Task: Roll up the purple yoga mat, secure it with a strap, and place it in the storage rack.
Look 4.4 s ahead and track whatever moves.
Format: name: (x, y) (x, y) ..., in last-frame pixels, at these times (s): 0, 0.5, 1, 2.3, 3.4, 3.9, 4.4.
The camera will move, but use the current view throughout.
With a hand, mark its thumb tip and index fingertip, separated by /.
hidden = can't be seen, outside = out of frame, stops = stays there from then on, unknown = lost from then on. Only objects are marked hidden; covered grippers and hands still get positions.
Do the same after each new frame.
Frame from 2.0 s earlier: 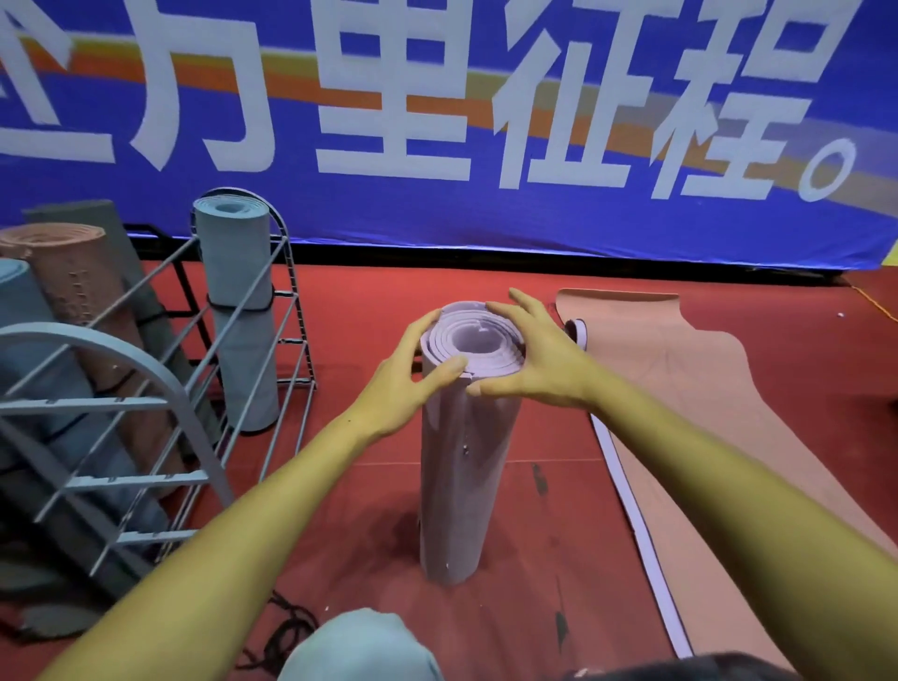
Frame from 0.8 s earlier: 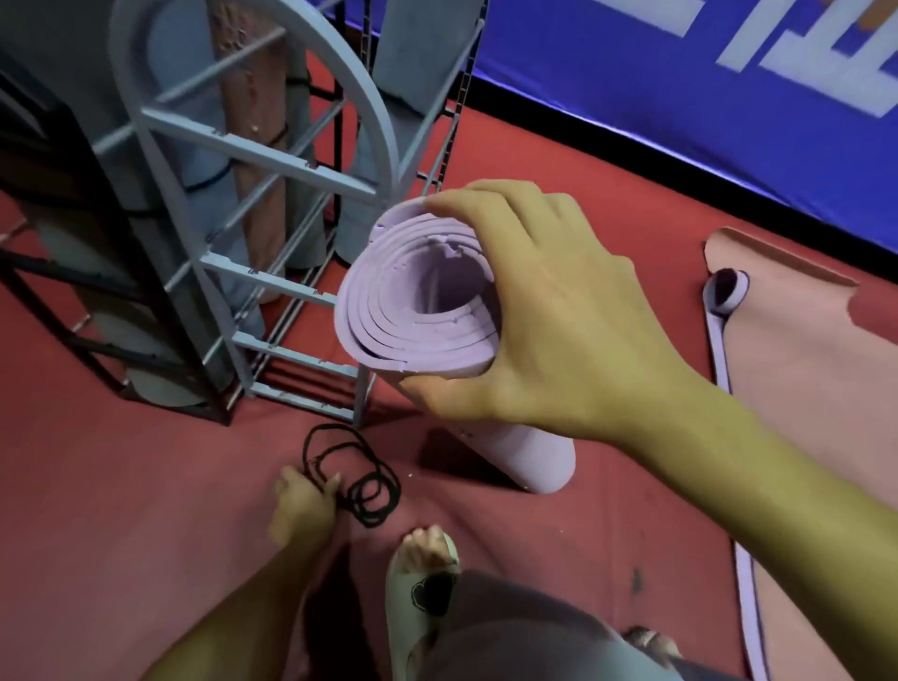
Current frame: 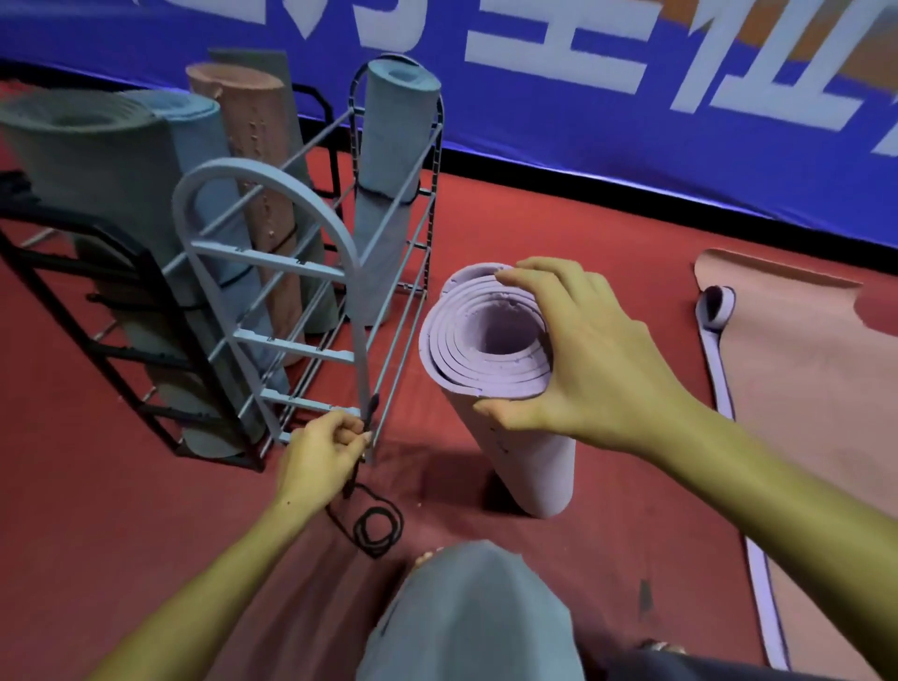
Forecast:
rolled purple yoga mat: (508, 407) (669, 425) (715, 428) (725, 439) (696, 406) (665, 395) (622, 376)
black elastic strap: (358, 449) (622, 237) (661, 205) (722, 321) (688, 340) (651, 386) (603, 417)
left hand: (369, 440)/(358, 439) (651, 230)/(625, 244) (677, 165)/(677, 183) (682, 388)/(717, 334) (697, 328)/(650, 321) (645, 384)/(597, 376) (610, 414)/(559, 411)
right hand: (483, 414)/(498, 276) (657, 369)/(713, 248) (684, 375)/(813, 215) (812, 417)/(818, 321) (750, 370)/(750, 385) (743, 392)/(730, 414) (662, 413)/(655, 434)

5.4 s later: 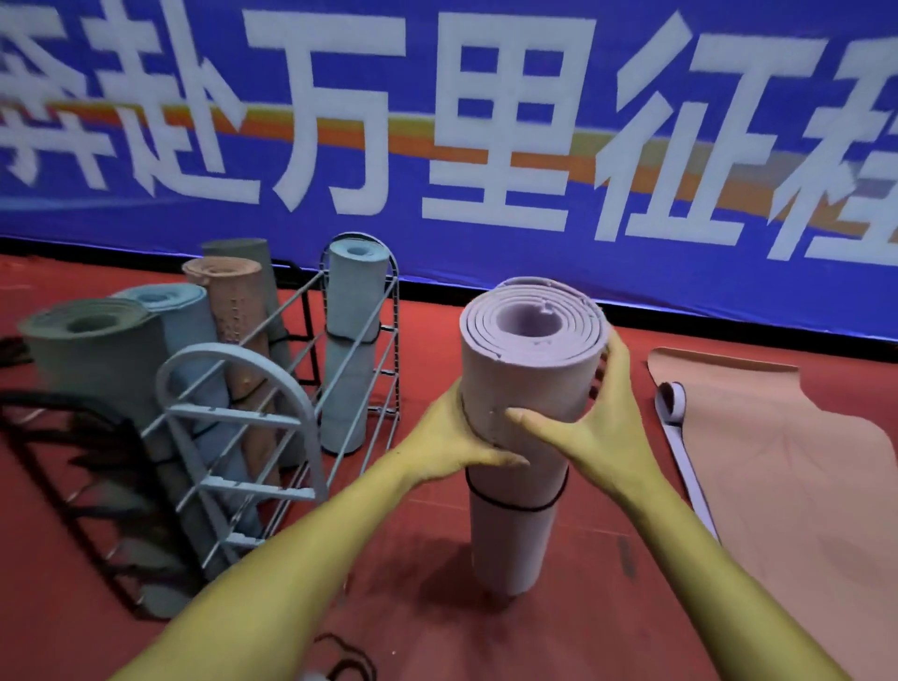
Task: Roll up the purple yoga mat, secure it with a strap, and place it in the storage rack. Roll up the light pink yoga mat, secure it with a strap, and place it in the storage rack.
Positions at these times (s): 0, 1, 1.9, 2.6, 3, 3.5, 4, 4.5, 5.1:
rolled purple yoga mat: (522, 449) (97, 147) (275, 308) (304, 372) (328, 358) (319, 376) stops
black elastic strap: (516, 508) (158, 269) (279, 366) (296, 410) (322, 390) (320, 390) (320, 390) (320, 390) hidden
left hand: (519, 462)/(495, 384) (110, 238)/(29, 153) (245, 326)/(206, 250) (263, 344)/(257, 316) (284, 313)/(298, 284) (299, 315)/(301, 296) (407, 287)/(415, 280) (707, 443)/(700, 451) (728, 574)/(725, 582)
right hand: (512, 417)/(590, 317) outside (215, 260)/(236, 171) (277, 342)/(301, 293) (309, 308)/(348, 264) (322, 322)/(341, 283) (429, 335)/(434, 293) (757, 487)/(761, 463) (772, 633)/(784, 634)

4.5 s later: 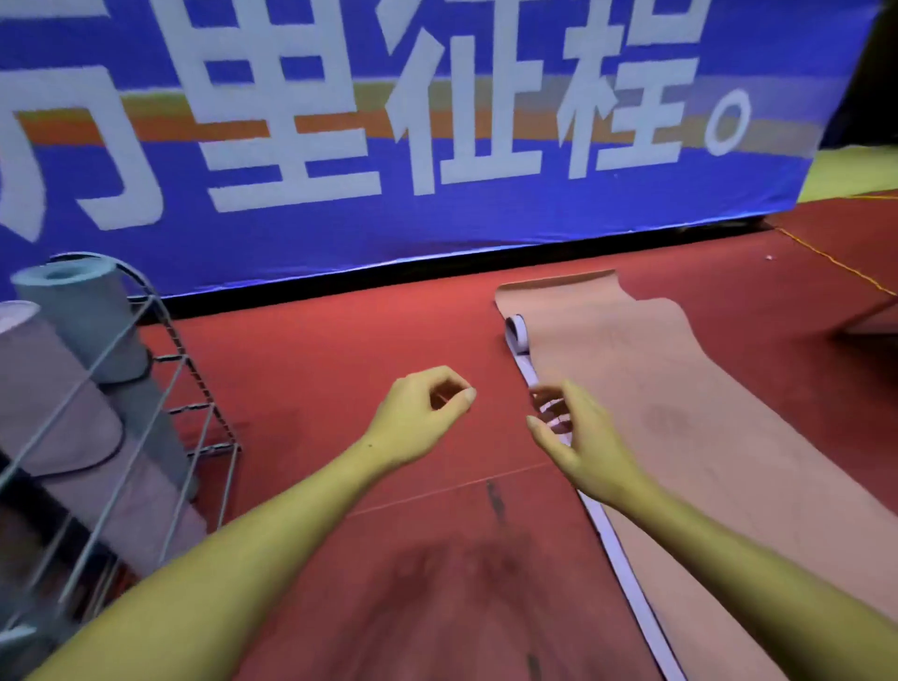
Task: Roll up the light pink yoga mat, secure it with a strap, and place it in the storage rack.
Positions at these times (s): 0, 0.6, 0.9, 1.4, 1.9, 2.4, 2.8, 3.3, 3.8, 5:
light pink yoga mat: (668, 421) (668, 421) (668, 421) (667, 420) (605, 424) (461, 407) (448, 458) (453, 457) (477, 465) (399, 434)
left hand: (471, 394)/(470, 404) (578, 487)/(576, 495) (605, 512)/(604, 516) (611, 472)/(604, 468) (518, 451)/(525, 444) (343, 417)/(351, 410) (330, 490)/(331, 483) (369, 468)/(351, 474) (369, 474)/(362, 477) (340, 458)/(318, 444)
right hand: (533, 420)/(532, 394) (621, 523)/(632, 518) (626, 552)/(640, 545) (647, 530)/(641, 520) (551, 513)/(546, 505) (366, 465)/(358, 465) (381, 480)/(385, 453) (413, 481)/(429, 465) (548, 478)/(584, 476) (481, 433)/(487, 424)

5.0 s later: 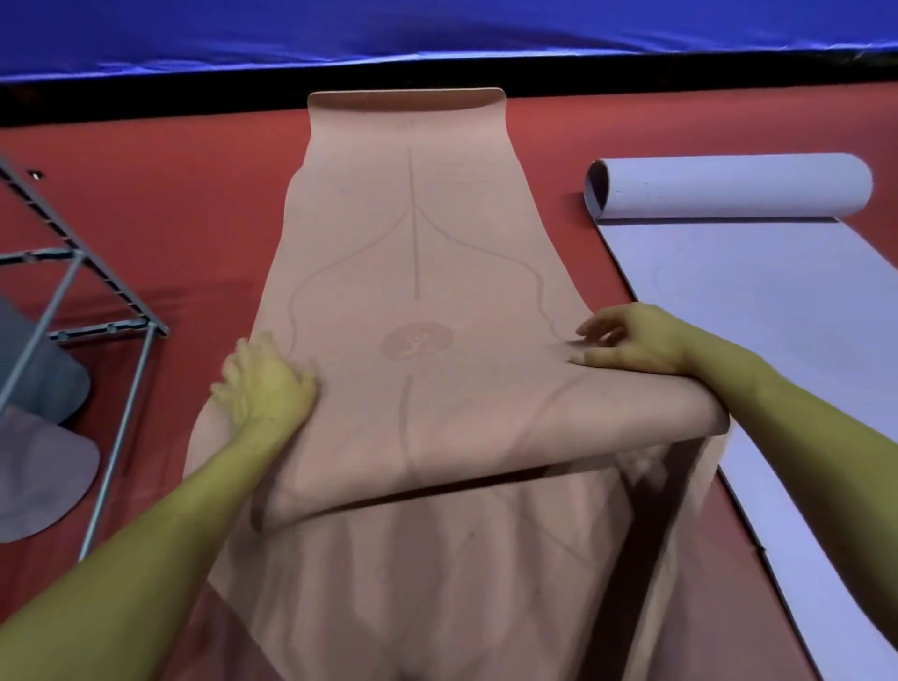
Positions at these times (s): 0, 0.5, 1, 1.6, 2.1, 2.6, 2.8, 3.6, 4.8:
light pink yoga mat: (417, 341) (410, 348) (424, 364) (436, 495) (433, 470) (415, 556) (445, 546) (431, 465) (437, 490)
left hand: (310, 374)/(269, 346) (477, 411)/(459, 348) (492, 438)/(465, 369) outside outside outside outside outside outside
right hand: (577, 360)/(581, 340) (536, 325)/(541, 319) outside/(642, 658) outside outside outside outside outside outside

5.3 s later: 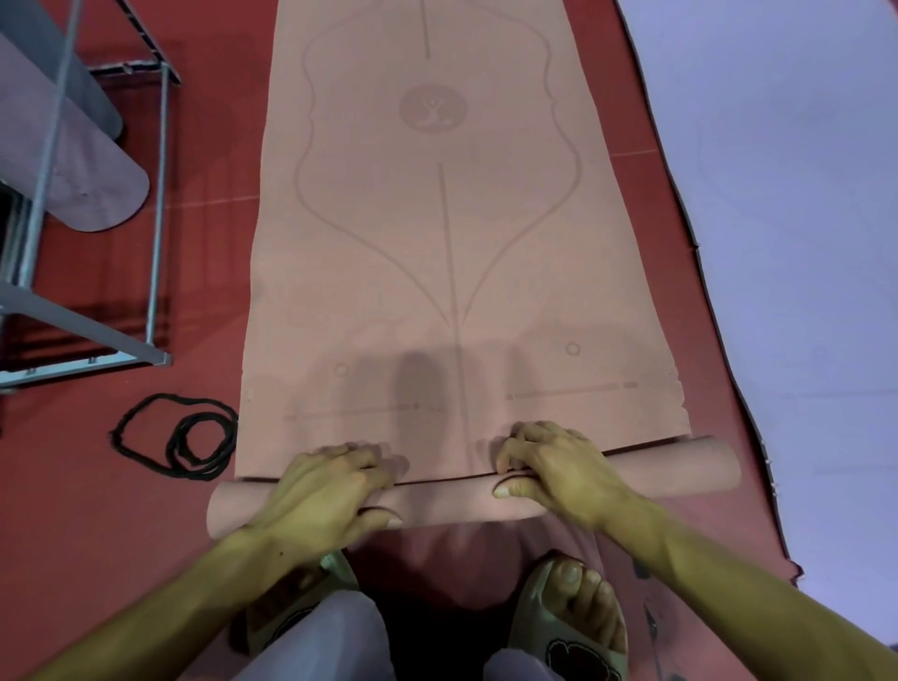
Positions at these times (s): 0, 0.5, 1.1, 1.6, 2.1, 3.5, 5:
left hand: (403, 520)/(401, 470) (399, 480)/(381, 457) (411, 485)/(410, 440) (410, 442)/(407, 413) (413, 434)/(398, 415) (410, 405)/(397, 360) (367, 342)/(348, 320)
right hand: (493, 493)/(502, 467) (524, 502)/(520, 454) (514, 445)/(523, 420) (545, 467)/(534, 428) (533, 413)/(514, 393) (512, 365)/(524, 348) (524, 343)/(526, 305)

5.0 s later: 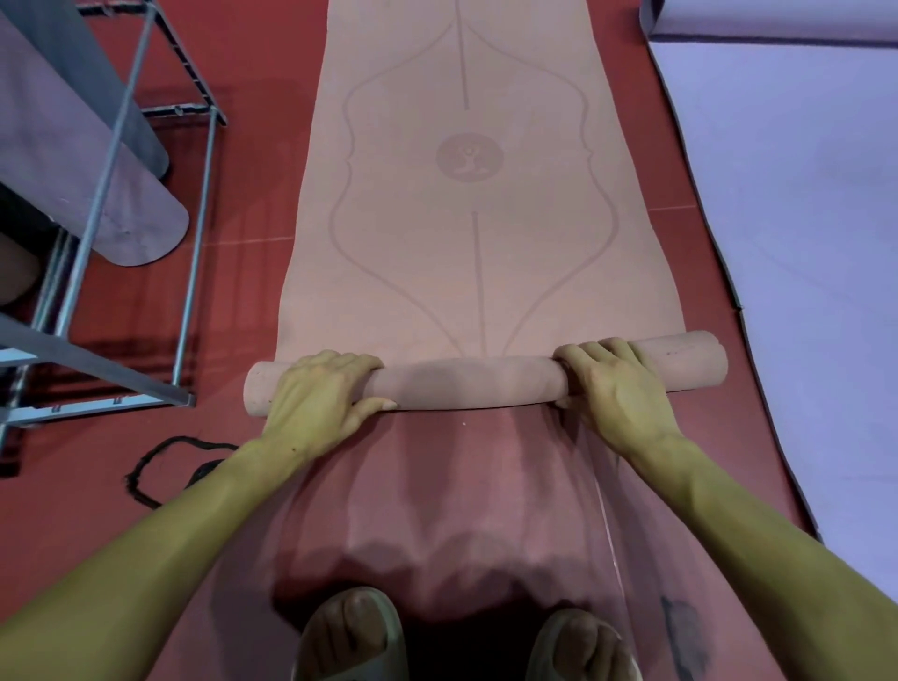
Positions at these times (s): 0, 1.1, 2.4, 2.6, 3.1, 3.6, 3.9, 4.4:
light pink yoga mat: (470, 157) (483, 217) (483, 218) (482, 218) (480, 217) (480, 215) (485, 237) (493, 293)
left hand: (396, 400)/(378, 373) (395, 440)/(392, 424) (407, 419)/(397, 388) (404, 414)/(388, 386) (405, 413)/(387, 365) (384, 416)/(383, 353) (387, 429)/(390, 374) (385, 485)/(397, 422)
right hand: (560, 406)/(563, 366) (576, 448)/(576, 412) (558, 439)/(578, 391) (554, 423)/(579, 376) (559, 387)/(581, 353) (581, 396)/(578, 340) (594, 426)/(604, 375) (602, 482)/(589, 408)

